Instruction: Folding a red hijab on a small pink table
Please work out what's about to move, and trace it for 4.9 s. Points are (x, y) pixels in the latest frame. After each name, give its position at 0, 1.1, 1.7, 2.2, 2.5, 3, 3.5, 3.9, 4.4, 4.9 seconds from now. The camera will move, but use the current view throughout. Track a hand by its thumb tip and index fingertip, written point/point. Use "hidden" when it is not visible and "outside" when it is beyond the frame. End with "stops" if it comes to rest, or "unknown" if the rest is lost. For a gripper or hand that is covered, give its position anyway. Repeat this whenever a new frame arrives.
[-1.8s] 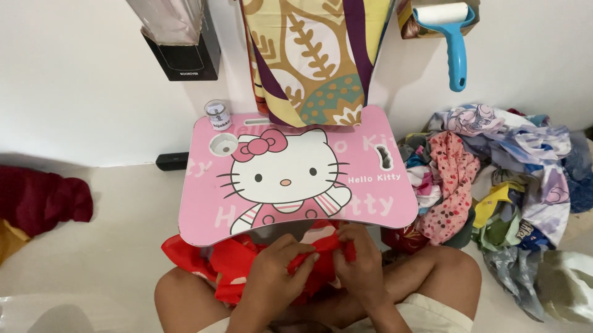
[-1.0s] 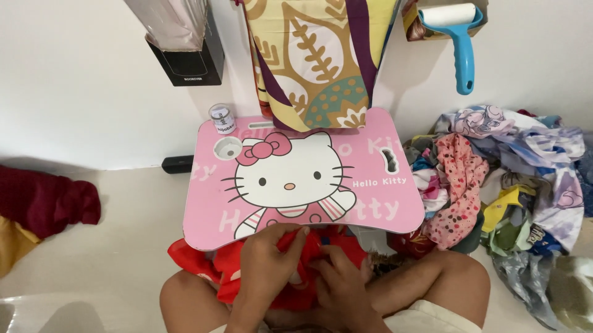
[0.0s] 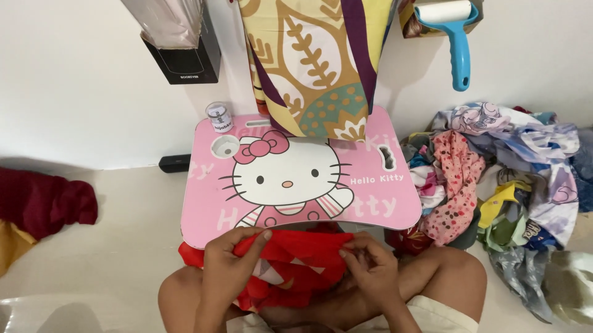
red patterned hijab: (283, 264) (308, 275) (307, 228) (294, 241) (299, 244) (303, 247) (297, 241) (316, 239) (307, 261) (323, 252)
left hand: (266, 234)/(267, 232) (279, 290)/(271, 291) (258, 169)/(267, 159) (280, 211)/(296, 186) (302, 218)/(301, 196) (299, 219)/(299, 216) (311, 227)/(313, 223) (309, 224)/(308, 236) (320, 225)/(314, 209) (290, 198)/(297, 199)
right hand: (343, 251)/(345, 250) (404, 284)/(410, 273) (374, 192)/(375, 183) (297, 222)/(295, 211) (308, 216)/(302, 212) (315, 213)/(316, 228) (316, 221)/(317, 218) (336, 214)/(334, 212) (340, 267)/(341, 263) (417, 260)/(415, 253)

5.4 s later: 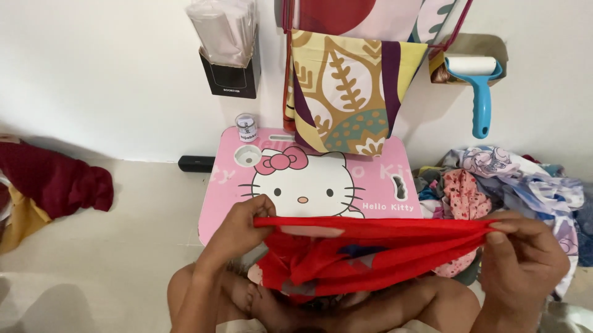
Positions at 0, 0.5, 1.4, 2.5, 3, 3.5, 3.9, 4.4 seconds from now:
red patterned hijab: (357, 254) (339, 244) (339, 235) (327, 236) (329, 230) (316, 222) (318, 222) (311, 222)
left hand: (268, 228)/(270, 223) (229, 215)/(236, 207) (178, 186)/(184, 175) (200, 202)/(207, 189) (179, 181)/(192, 168) (158, 151)/(164, 143) (164, 156)/(173, 147) (148, 162)/(165, 161)
right hand: (489, 229)/(495, 225) (495, 207)/(502, 203) (537, 181)/(535, 178) (496, 182)/(494, 175) (520, 158)/(508, 156) (489, 152)/(494, 149) (484, 154)/(486, 151) (481, 168)/(482, 163)

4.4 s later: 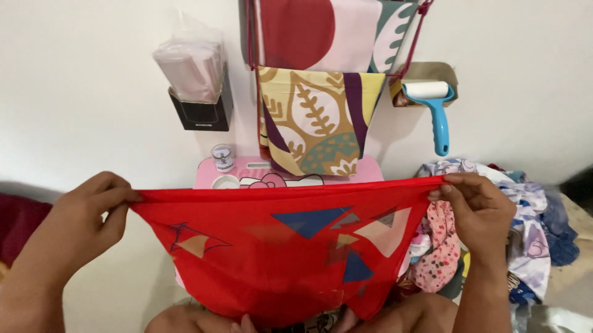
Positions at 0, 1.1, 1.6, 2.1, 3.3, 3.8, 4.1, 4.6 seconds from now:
red patterned hijab: (292, 252) (286, 263) (296, 255) (293, 255) (285, 263) (297, 328) (306, 308) (299, 262)
left hand: (120, 206)/(138, 202) (84, 257)/(77, 261) (123, 233)/(119, 233) (120, 235)/(111, 231) (39, 216)/(29, 208) outside (61, 217)/(8, 190) (220, 195)/(208, 180)
right hand: (447, 184)/(448, 179) (477, 189)/(479, 182) (485, 191)/(484, 183) (486, 196)/(485, 189) (542, 213)/(539, 205) unknown

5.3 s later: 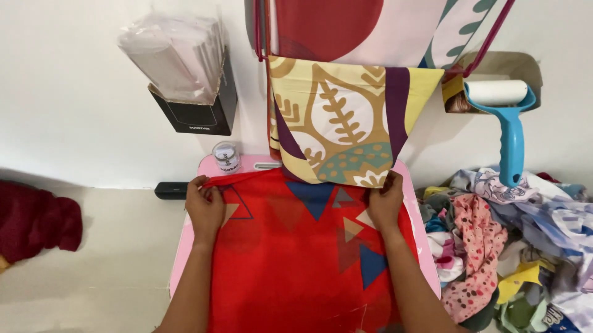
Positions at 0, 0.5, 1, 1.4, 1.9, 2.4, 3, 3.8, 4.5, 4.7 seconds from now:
red patterned hijab: (301, 259) (301, 273) (299, 279) (301, 290) (301, 301) (300, 297) (299, 300) (296, 304) (295, 271) (289, 275)
left hand: (214, 190)/(203, 177) (220, 220)/(207, 201) (203, 217)/(196, 203) (186, 268)/(185, 260) (168, 302)/(172, 288) (176, 297)/(179, 287) (173, 307)/(175, 291) (234, 265)/(218, 243) (233, 222)/(213, 202) (194, 262)/(173, 243)
right hand: (375, 182)/(386, 171) (381, 224)/(394, 210) (389, 223)/(398, 208) (416, 265)/(421, 251) (437, 296)/(434, 277) (432, 306)/(417, 285) (431, 305)/(415, 284) (371, 271)/(370, 248) (353, 227)/(360, 207) (403, 263)/(413, 244)

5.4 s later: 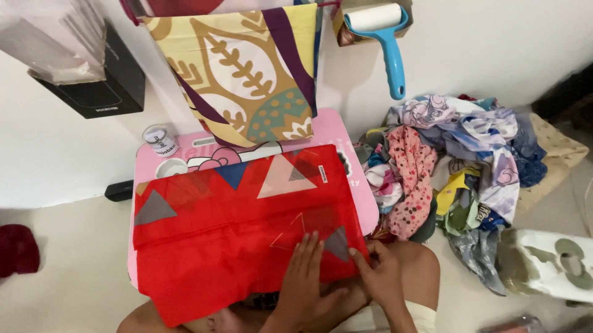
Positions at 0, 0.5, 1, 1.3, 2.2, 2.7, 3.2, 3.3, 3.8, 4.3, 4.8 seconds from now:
left hand: (343, 283)/(321, 243) (238, 203)/(229, 190) (306, 176)/(300, 161) (313, 171)/(302, 159) (301, 165)/(295, 160) stops
right hand: (352, 251)/(356, 257) (353, 249)/(352, 246) (325, 246)/(333, 247) (332, 252)/(334, 250) (326, 250)/(342, 249) (365, 256)/(365, 253) (367, 256)/(369, 253) (357, 253)/(366, 249) (366, 256)/(367, 255) (378, 258)/(376, 250) (388, 253)/(384, 246)

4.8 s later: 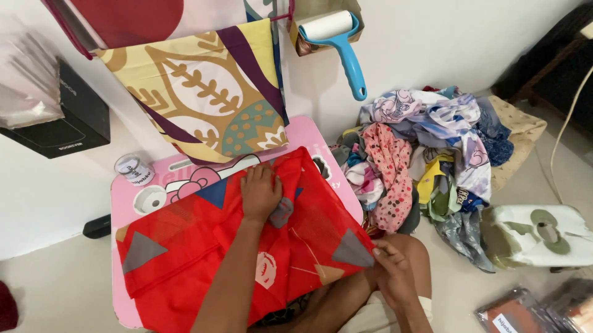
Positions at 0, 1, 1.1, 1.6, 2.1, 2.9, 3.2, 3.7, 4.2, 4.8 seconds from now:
red patterned hijab: (241, 242) (242, 243) (241, 245) (238, 240) (237, 227) (238, 222) (236, 222) (237, 217) (247, 220) (242, 222)
left hand: (277, 178)/(272, 172) (277, 179)/(272, 172) (277, 178)/(271, 173) (208, 252)/(183, 241) (195, 220)/(171, 207) (164, 261)/(145, 248) (141, 277)/(125, 265) (88, 315)/(72, 308) (172, 261)/(160, 242) (198, 234)/(185, 216)
right hand: (374, 250)/(369, 244) (373, 254)/(374, 244) (372, 248)/(377, 238) (307, 191)/(301, 173) (297, 174)/(298, 156) (294, 191)/(301, 168) (296, 194)/(303, 170) (304, 207)/(309, 181) (210, 207)/(214, 189) (317, 202)/(323, 203)

